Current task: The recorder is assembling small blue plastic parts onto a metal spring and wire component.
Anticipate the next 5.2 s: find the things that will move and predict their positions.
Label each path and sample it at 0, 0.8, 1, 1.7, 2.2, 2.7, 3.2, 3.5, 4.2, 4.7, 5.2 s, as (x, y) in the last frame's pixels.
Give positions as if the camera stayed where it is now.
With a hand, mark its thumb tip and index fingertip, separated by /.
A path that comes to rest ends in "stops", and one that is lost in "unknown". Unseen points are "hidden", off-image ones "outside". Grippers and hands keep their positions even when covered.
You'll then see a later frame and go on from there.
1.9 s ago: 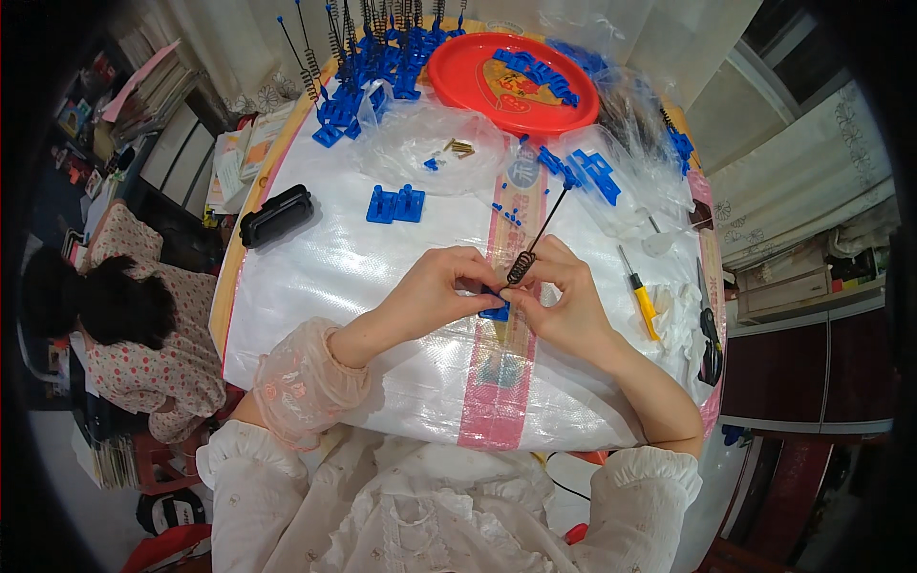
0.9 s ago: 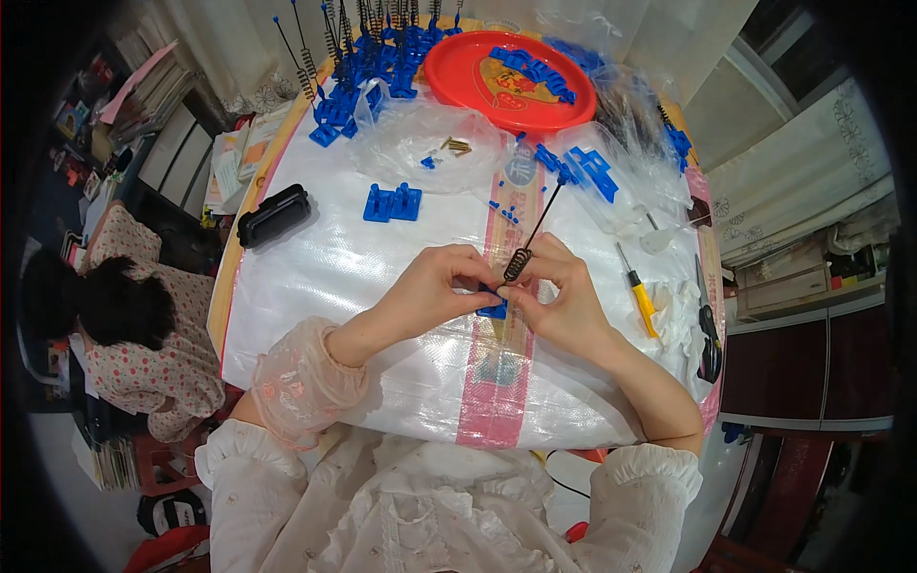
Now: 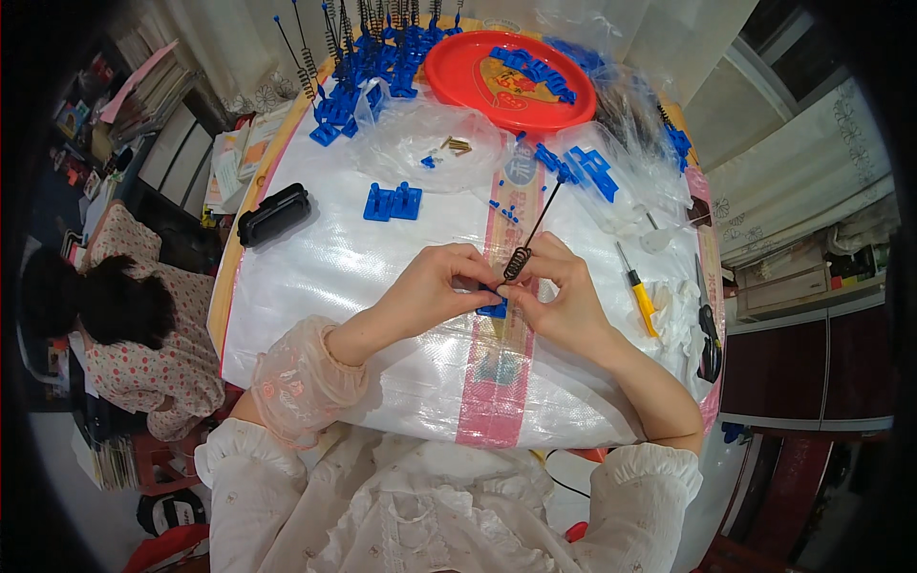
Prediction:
wire spring assembly with blue base: (514, 269) (536, 252) (534, 252) (542, 261) (545, 269) (540, 283) (541, 277) (541, 271) (530, 232) (508, 220) (508, 224)
left hand: (492, 304)/(499, 285) (498, 291)/(497, 283) (495, 286)/(493, 280) (484, 275)/(481, 268) (482, 277)/(479, 272) (481, 278)/(479, 273) (478, 271)/(478, 265) (480, 271)/(481, 263) (502, 284)/(512, 286) stops
right hand: (506, 295)/(516, 286) (516, 275)/(518, 267) (514, 272)/(514, 264) (514, 278)/(510, 264) (515, 284)/(509, 267) (510, 290)/(506, 272) (510, 286)/(506, 269) (511, 281)/(509, 264) (519, 257)/(513, 260) (526, 246)/(516, 252) (526, 249)/(511, 254)

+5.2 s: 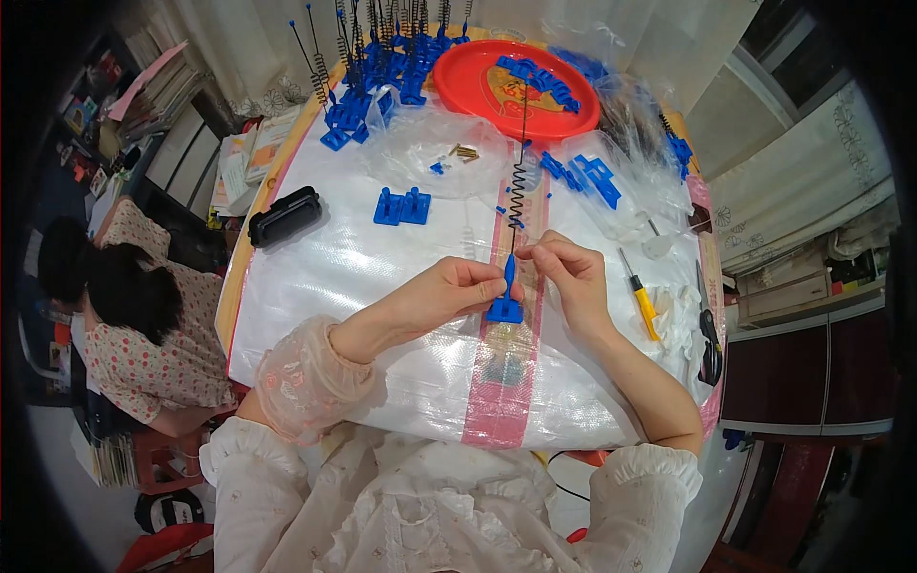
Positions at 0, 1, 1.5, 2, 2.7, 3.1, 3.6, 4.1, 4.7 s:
wire spring assembly with blue base: (514, 229) (534, 250) (531, 253) (530, 255) (533, 252) (533, 255) (529, 239) (416, 146) (288, 121)
left hand: (502, 286)/(517, 296) (507, 297)/(496, 297) (504, 300)/(498, 297) (505, 299)/(497, 295) (504, 299)/(498, 294) (503, 294)/(503, 284) (506, 282)/(506, 273) (413, 196)/(415, 188) (305, 151)/(302, 148)
right hand: (531, 254)/(517, 258) (516, 274)/(513, 268) (513, 278)/(514, 272) (513, 281)/(513, 274) (518, 272)/(517, 266) (518, 276)/(518, 269) (530, 268)/(526, 249) (537, 251)/(528, 236) (523, 266)/(512, 252)

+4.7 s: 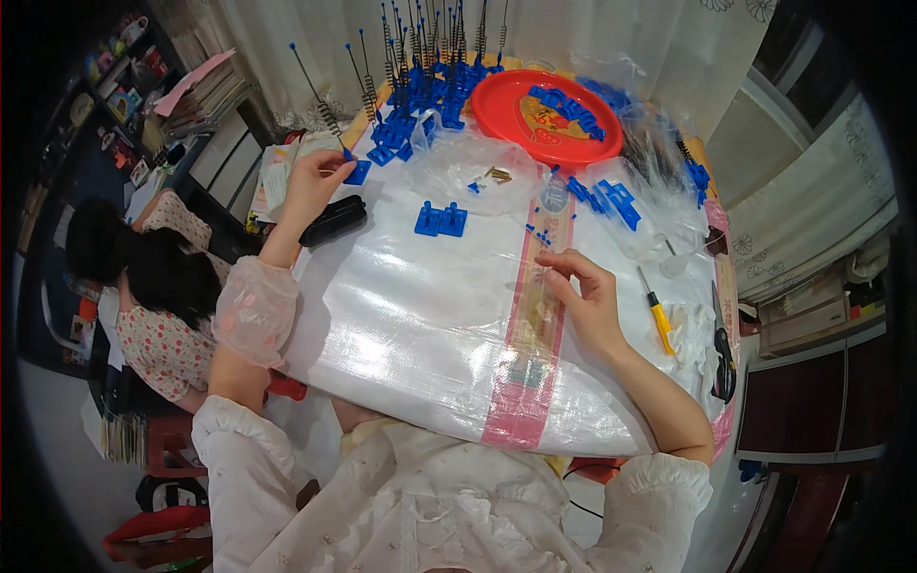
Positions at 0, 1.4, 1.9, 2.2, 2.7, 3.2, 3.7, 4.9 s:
wire spring assembly with blue base: (337, 135) (376, 125) stops
black plastic case: (334, 221) (334, 221) (334, 216) (333, 215) (327, 162) (338, 144) (339, 143) (345, 140)
left hand: (352, 164)/(349, 161) (385, 172)/(377, 166) (327, 242)/(315, 204) (322, 248)/(307, 204) (328, 184)/(307, 163) (343, 161)/(318, 139) (347, 151)/(320, 133) (352, 149)/(321, 126)
right hand: (548, 277)/(538, 264) (544, 287)/(531, 273) (540, 287)/(527, 274) (540, 287)/(528, 275) (538, 290)/(525, 280) (536, 293)/(523, 284) (534, 296)/(521, 286) (526, 300)/(516, 293)

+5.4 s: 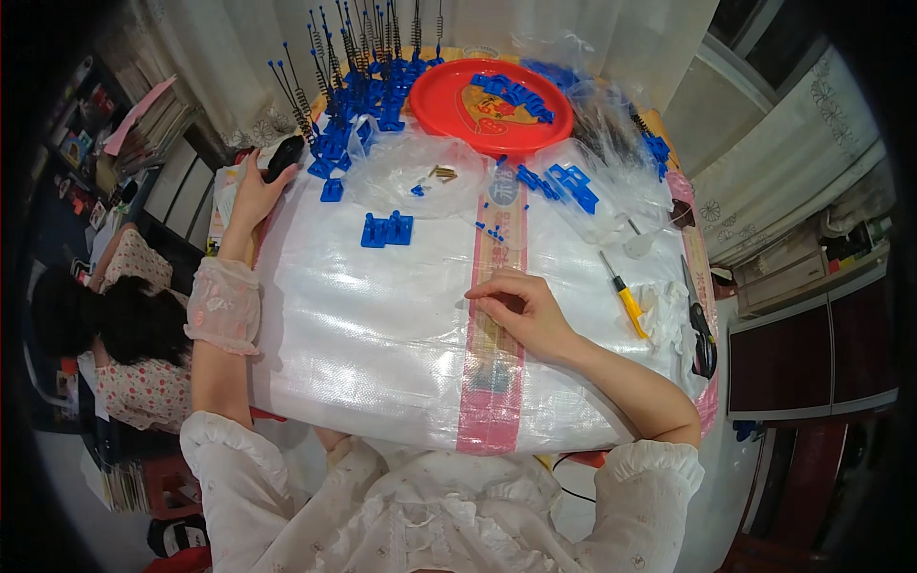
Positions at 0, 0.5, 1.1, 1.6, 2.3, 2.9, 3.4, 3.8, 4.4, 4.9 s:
blue plastic base with peg: (400, 229) (400, 229) (400, 229) (403, 232) (476, 294) stops
left hand: (294, 167)/(256, 148) (254, 186)/(218, 148) (380, 200)/(377, 189) (400, 222)/(394, 209) (481, 299)/(476, 280) (473, 315)/(476, 278) stops
right hand: (482, 304)/(471, 298) (489, 297)/(477, 288) (513, 268)/(503, 256) (506, 274)/(495, 263) (517, 263)/(507, 249) (482, 294)/(478, 276) (483, 295)/(483, 281) stops

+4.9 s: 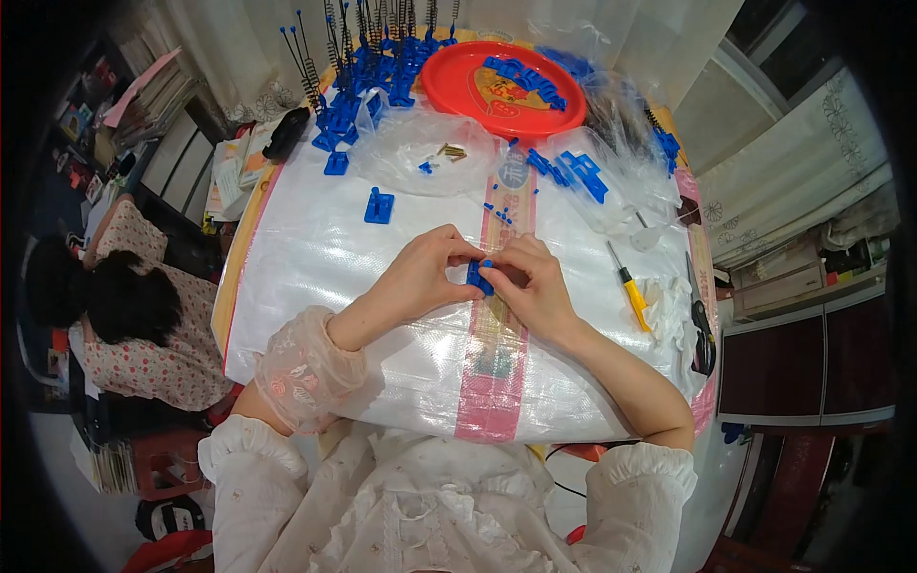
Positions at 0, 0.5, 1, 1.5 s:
left hand: (478, 296)/(484, 258) (476, 297)/(482, 258) (484, 298)/(485, 251) (473, 261)/(479, 244)
right hand: (485, 277)/(491, 266) (487, 272)/(492, 249) (663, 237)/(671, 192) (690, 259)/(688, 256)

